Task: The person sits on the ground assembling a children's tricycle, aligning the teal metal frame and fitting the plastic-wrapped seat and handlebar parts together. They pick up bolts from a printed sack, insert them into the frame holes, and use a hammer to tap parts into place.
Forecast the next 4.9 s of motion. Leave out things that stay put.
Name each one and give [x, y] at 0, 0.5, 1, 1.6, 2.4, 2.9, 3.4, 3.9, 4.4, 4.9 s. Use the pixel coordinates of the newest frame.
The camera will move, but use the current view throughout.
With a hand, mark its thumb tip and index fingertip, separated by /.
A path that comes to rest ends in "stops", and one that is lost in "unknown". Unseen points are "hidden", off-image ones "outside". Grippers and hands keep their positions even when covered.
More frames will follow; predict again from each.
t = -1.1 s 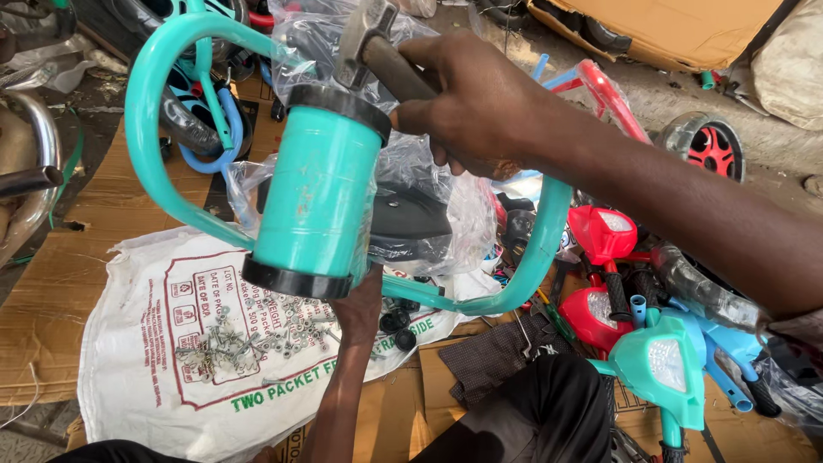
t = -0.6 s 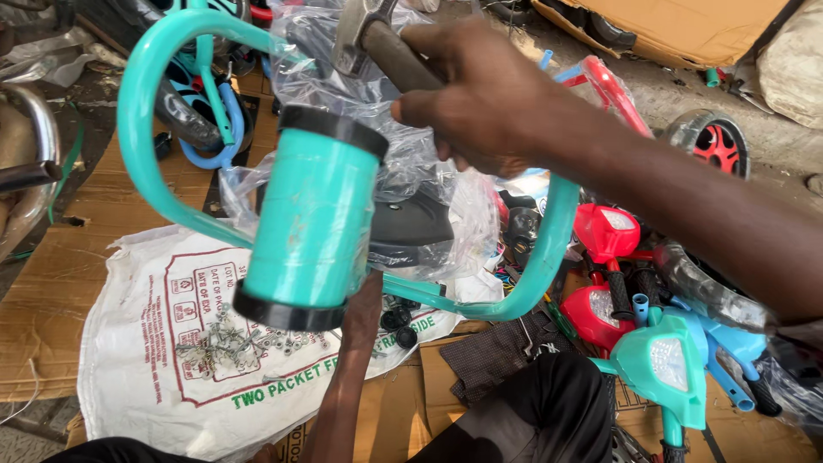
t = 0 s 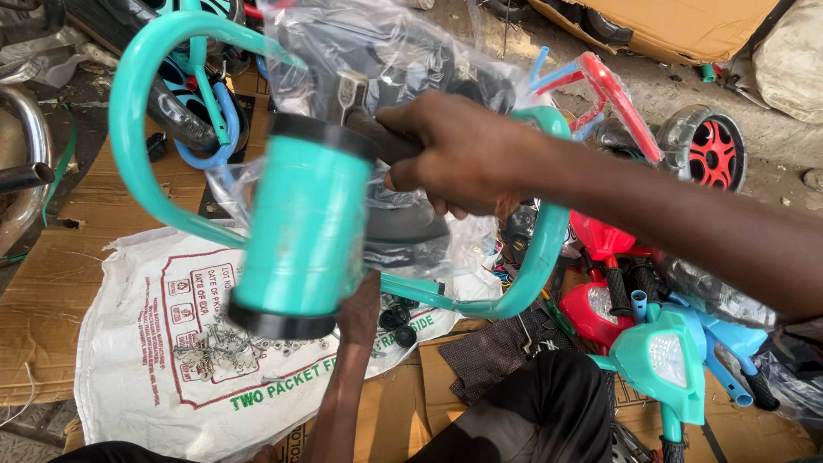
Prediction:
teal tricycle frame: [315, 257] [310, 267] [313, 253] [357, 234] [442, 174] [430, 175] [436, 172] [435, 181] stops
hammer: [373, 131] [366, 118] [376, 105] hidden hidden [482, 375] [425, 390] stops
plastic-wrapped black seat: [401, 212] [400, 213] [402, 212] [415, 195] [385, 139] [372, 139] [381, 134] stops
left hand: [368, 278]/[365, 256] [373, 262]/[356, 246] [369, 272]/[376, 240] [390, 240]/[346, 216] [408, 226]/[342, 185] [404, 215]/[335, 177] [414, 225]/[353, 172] [413, 231]/[353, 170] [413, 219]/[334, 174] [423, 220]/[351, 169]
right hand: [398, 161]/[389, 133] [385, 157]/[376, 129] [391, 152]/[388, 134] [388, 132]/[412, 146] [569, 211]/[578, 195] [485, 416]/[495, 361] [454, 381]/[449, 360] [400, 111]/[421, 125] [370, 138]/[365, 129] [377, 130]/[379, 126]

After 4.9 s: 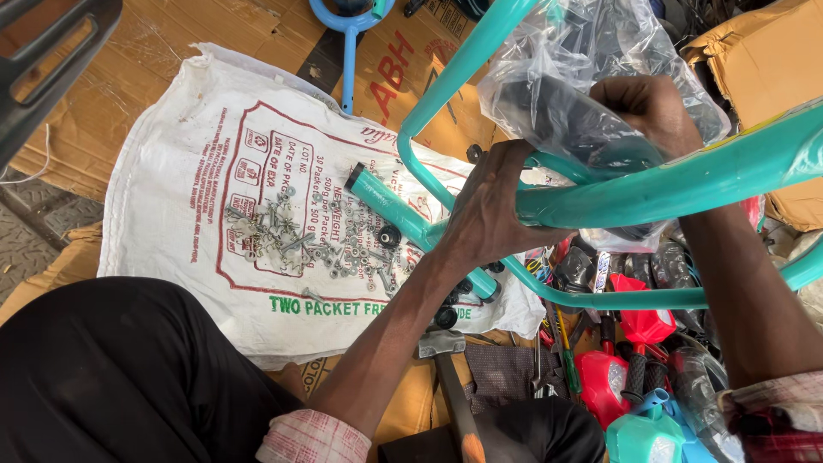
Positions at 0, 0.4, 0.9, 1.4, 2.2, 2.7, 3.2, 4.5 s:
teal tricycle frame: [615, 201] [605, 198] [611, 203] [613, 208] [617, 227] [612, 203] [604, 192] [585, 149]
plastic-wrapped black seat: [572, 118] [582, 118] [580, 126] [582, 126] [575, 139] [598, 125] [591, 125] [593, 61]
left hand: [569, 235]/[531, 139] [558, 239]/[546, 148] [542, 183]/[540, 146] [526, 154]/[541, 137] [544, 193]/[542, 167] [585, 164]/[602, 95] [558, 164]/[584, 114] [570, 124]/[550, 85]
right hand: [575, 116]/[574, 112] [573, 107]/[575, 109] [576, 116]/[575, 114] [582, 112]/[585, 119] [571, 125]/[572, 124] [568, 103]/[559, 89] [563, 102]/[551, 97] [623, 127]/[650, 72]

